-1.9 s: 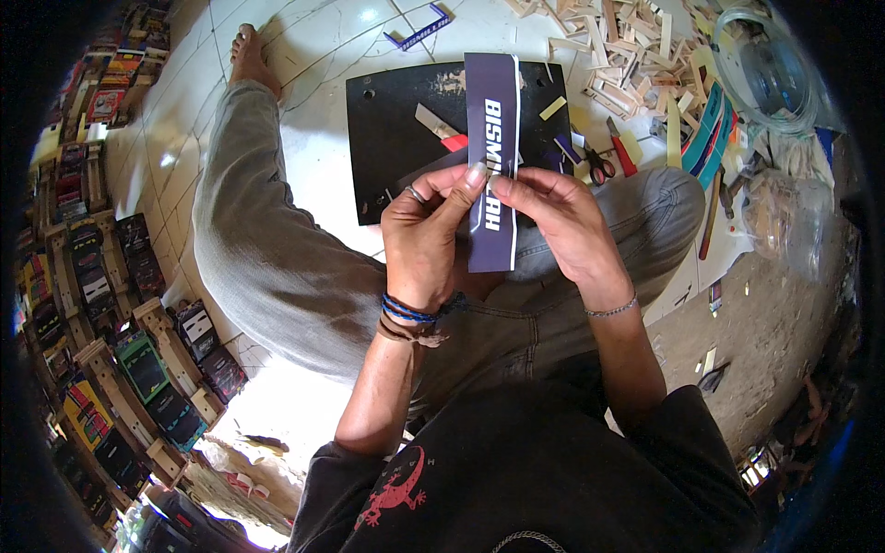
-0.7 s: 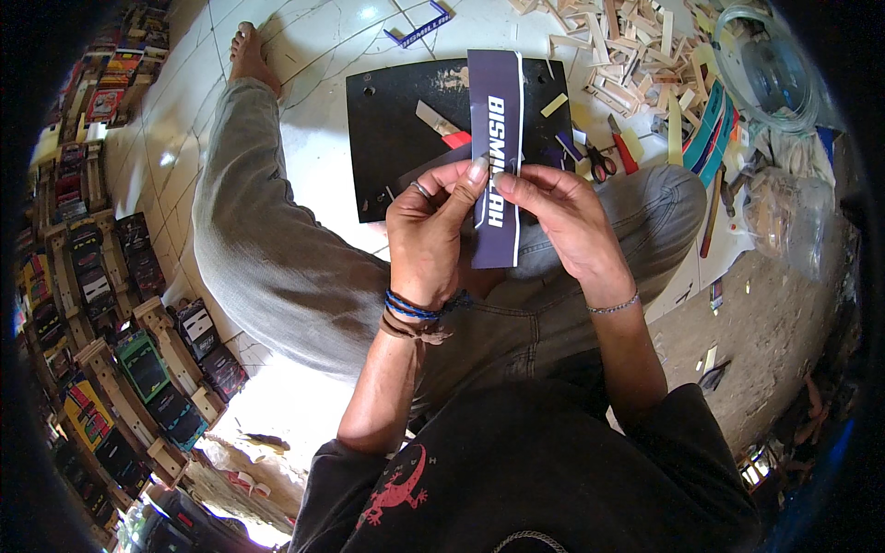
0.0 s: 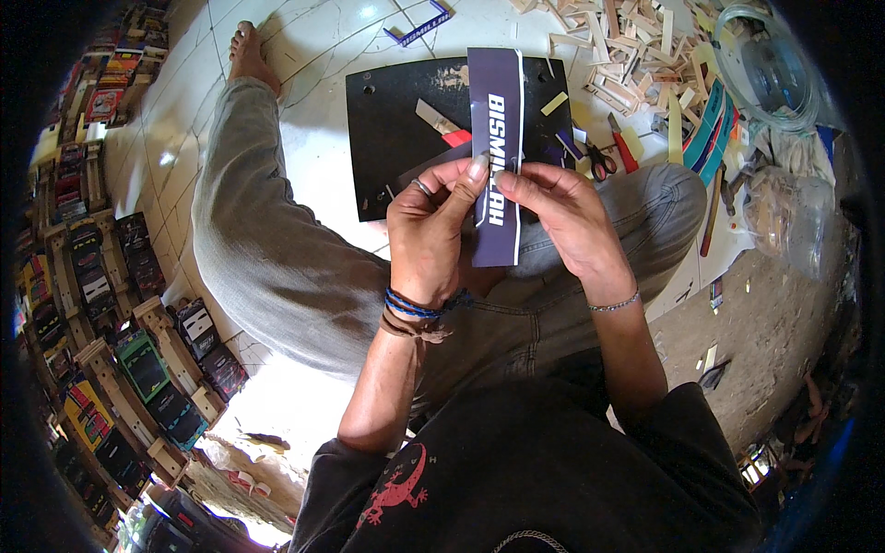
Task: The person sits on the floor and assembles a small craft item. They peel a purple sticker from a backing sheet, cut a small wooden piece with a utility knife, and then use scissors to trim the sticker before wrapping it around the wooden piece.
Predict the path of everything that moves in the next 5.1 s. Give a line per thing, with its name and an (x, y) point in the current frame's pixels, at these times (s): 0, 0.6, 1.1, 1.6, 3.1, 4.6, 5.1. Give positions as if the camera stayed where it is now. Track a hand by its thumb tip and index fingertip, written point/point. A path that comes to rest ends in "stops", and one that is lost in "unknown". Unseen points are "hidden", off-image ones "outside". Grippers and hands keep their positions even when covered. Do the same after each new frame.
purple BISMILLAH sticker: (496, 159) (490, 154) (488, 151) (483, 158) (463, 179) (463, 181) (477, 172)
left hand: (474, 170)/(480, 163) (467, 166)/(478, 159) (462, 162)/(481, 155) (464, 161)/(479, 152) (464, 151)/(464, 151) (458, 156)/(462, 151) (448, 147)/(466, 151)
right hand: (504, 180)/(492, 177) (505, 175)/(496, 172) (510, 170)/(496, 170) (503, 176)/(492, 174) (485, 199)/(481, 195) (482, 192)/(480, 191) (495, 188)/(491, 179)

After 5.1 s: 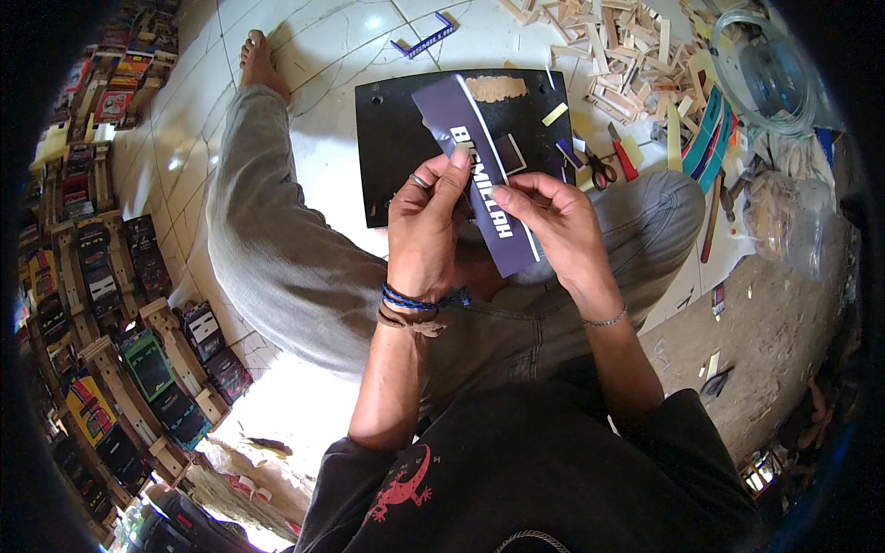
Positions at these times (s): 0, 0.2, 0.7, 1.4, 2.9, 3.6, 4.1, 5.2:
purple BISMILLAH sticker: (480, 180) (475, 177) (474, 178) (473, 189) (512, 149) (506, 149) stops
left hand: (453, 156)/(470, 160) (447, 156)/(465, 157) (440, 155)/(468, 153) (443, 162)/(472, 155) (502, 199)/(497, 189) (498, 197)/(494, 187) (498, 195)/(494, 186) (499, 181)/(495, 169)
right hand: (497, 195)/(494, 187) (499, 190)/(503, 164) (492, 195)/(487, 157) (493, 193)/(488, 171) (521, 139)/(520, 133) (518, 132)/(513, 128) (515, 131)/(511, 126) (506, 138)/(503, 133)

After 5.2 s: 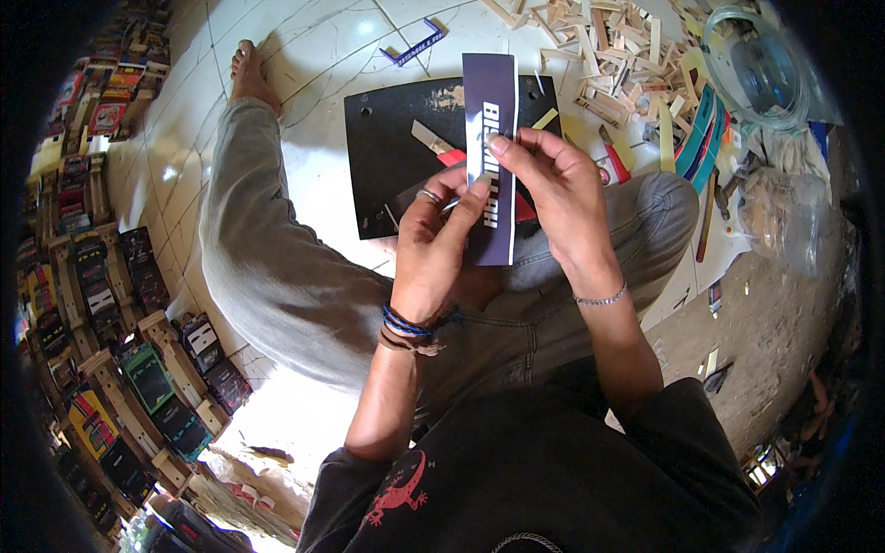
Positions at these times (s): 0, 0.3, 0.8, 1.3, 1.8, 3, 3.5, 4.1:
purple BISMILLAH sticker: (491, 162) (482, 164) (488, 174) (486, 175) (471, 170) stops
left hand: (489, 191)/(485, 178) (478, 184)/(474, 177) (481, 191)/(479, 186) (481, 189)/(481, 185) (471, 189)/(467, 186) (470, 185)/(466, 180) (472, 186)/(468, 182) (476, 187)/(472, 183)
right hand: (496, 147)/(493, 142) (490, 148)/(484, 145) (479, 147)/(474, 156) (487, 129)/(479, 156) (470, 124)/(467, 141) (463, 138)/(466, 140) stops

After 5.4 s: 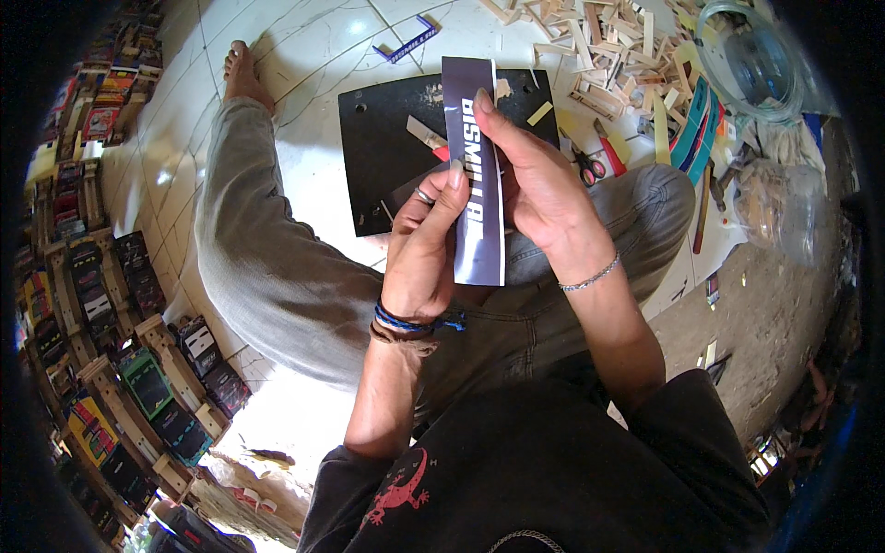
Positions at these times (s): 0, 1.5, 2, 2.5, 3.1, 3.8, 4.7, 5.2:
purple BISMILLAH sticker: (474, 165) (460, 178) stops
left hand: (450, 177)/(470, 177) (435, 157)/(436, 152) (436, 156)/(434, 154) (436, 158)/(434, 153) (435, 156)/(434, 152) (428, 162)/(439, 152) stops
right hand: (479, 105)/(462, 124) (473, 137)/(457, 144) (474, 138)/(458, 143) (465, 159)/(455, 145) (465, 157)/(456, 144) (480, 145)/(458, 144) stops

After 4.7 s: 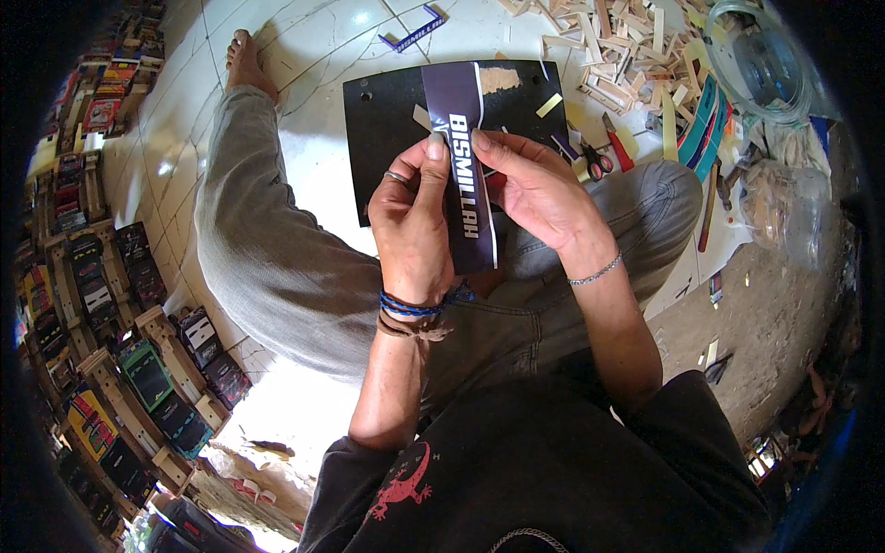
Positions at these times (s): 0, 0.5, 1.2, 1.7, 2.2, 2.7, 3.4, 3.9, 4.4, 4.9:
purple BISMILLAH sticker: (463, 169) (463, 169) (464, 170) (465, 169) (473, 171) (499, 148) (507, 147) (506, 142) (512, 144) (515, 147)
left hand: (433, 150)/(447, 141) (431, 150)/(447, 142) (432, 149)/(449, 141) (436, 150)/(450, 142) (442, 153)/(430, 140) (498, 196)/(490, 177) (489, 189)/(499, 174) (506, 192)/(495, 172) unknown
right hand: (487, 137)/(464, 137) (486, 137)/(463, 137) (488, 138)/(463, 138) (489, 138)/(464, 137) (487, 138)/(470, 138) (519, 110)/(499, 112) (525, 104)/(503, 107) (530, 105)/(510, 107) (535, 108)/(514, 111) (534, 110)/(519, 111)

